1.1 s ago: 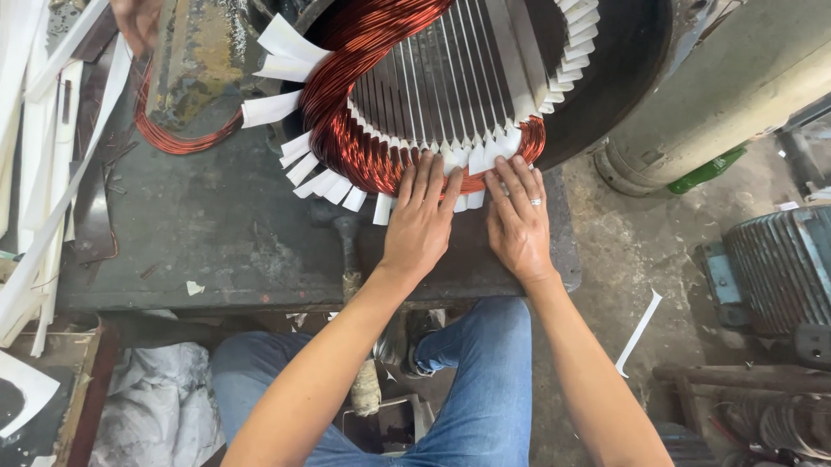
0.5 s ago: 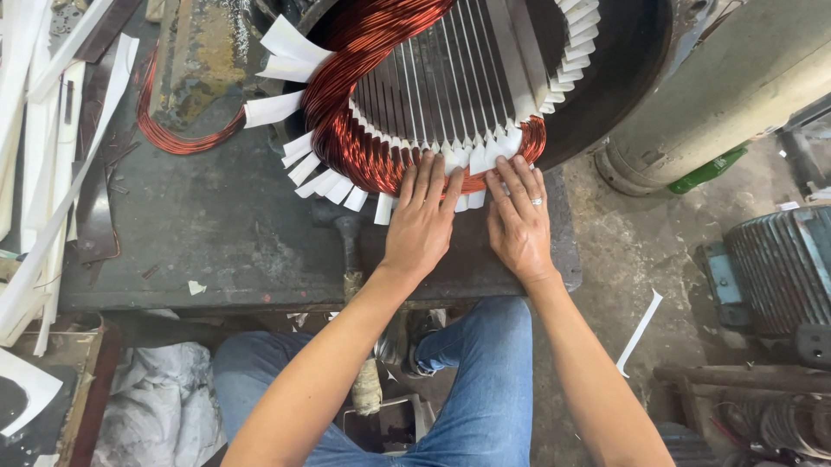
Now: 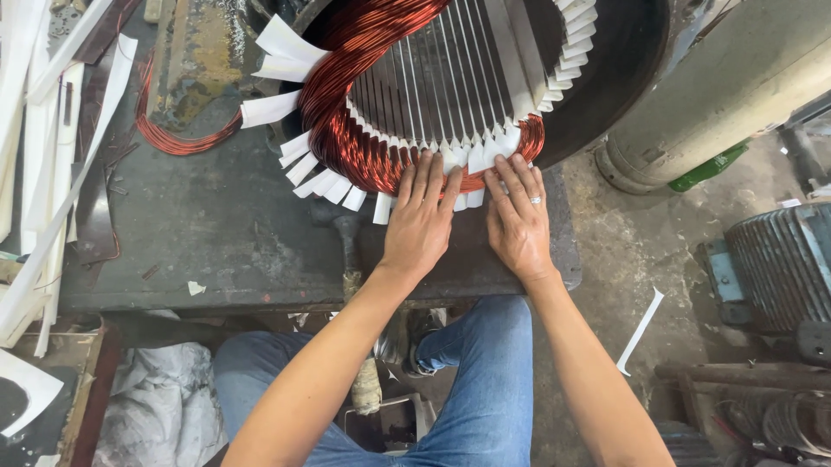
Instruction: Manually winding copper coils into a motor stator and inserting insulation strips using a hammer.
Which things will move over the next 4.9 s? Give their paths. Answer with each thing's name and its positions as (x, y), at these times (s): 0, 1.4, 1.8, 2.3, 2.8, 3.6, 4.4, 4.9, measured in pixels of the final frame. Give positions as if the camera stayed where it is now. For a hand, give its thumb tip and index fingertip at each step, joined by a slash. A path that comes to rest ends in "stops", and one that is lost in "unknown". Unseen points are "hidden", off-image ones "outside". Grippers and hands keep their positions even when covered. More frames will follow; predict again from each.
left hand: (448, 214)/(457, 169) (543, 112)/(523, 64) (541, 113)/(523, 64) (540, 116)/(523, 66) (548, 120)/(521, 66) stops
right hand: (492, 198)/(486, 171) (505, 198)/(491, 181) stops

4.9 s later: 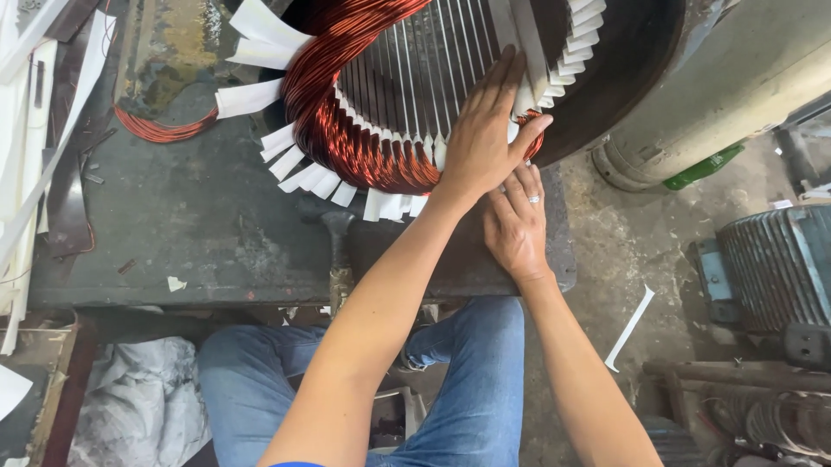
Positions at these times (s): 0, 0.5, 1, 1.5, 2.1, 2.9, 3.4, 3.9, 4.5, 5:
copper wire coil: hidden hidden hidden hidden hidden hidden hidden (462, 15) (492, 114) (527, 127)
left hand: (552, 119)/(522, 52) (550, 117)/(524, 53) (550, 118)/(523, 55) (551, 117)/(524, 54) (550, 118)/(524, 54) (550, 119)/(523, 56) (509, 86)/(502, 65) outside (459, 67)/(416, 28) (491, 118)/(444, 74)
right hand: (499, 197)/(487, 183) (499, 197)/(487, 182) (500, 198)/(487, 183) (499, 196)/(486, 182) (498, 197)/(486, 181) (499, 197)/(486, 181) (501, 195)/(486, 169) (507, 198)/(490, 170) (512, 203)/(499, 182) (517, 162)/(527, 129)

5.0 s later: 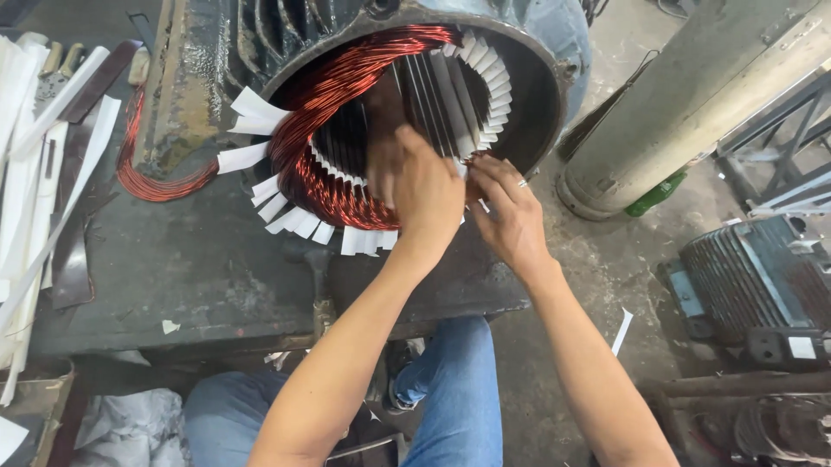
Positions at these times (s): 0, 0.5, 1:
copper wire coil: (470, 166) (451, 189) (469, 154)
left hand: (441, 161)/(401, 130) (429, 144)/(414, 145) (459, 141)/(454, 141)
right hand: (465, 194)/(469, 167) (467, 173)/(480, 180) (486, 173)/(490, 178)

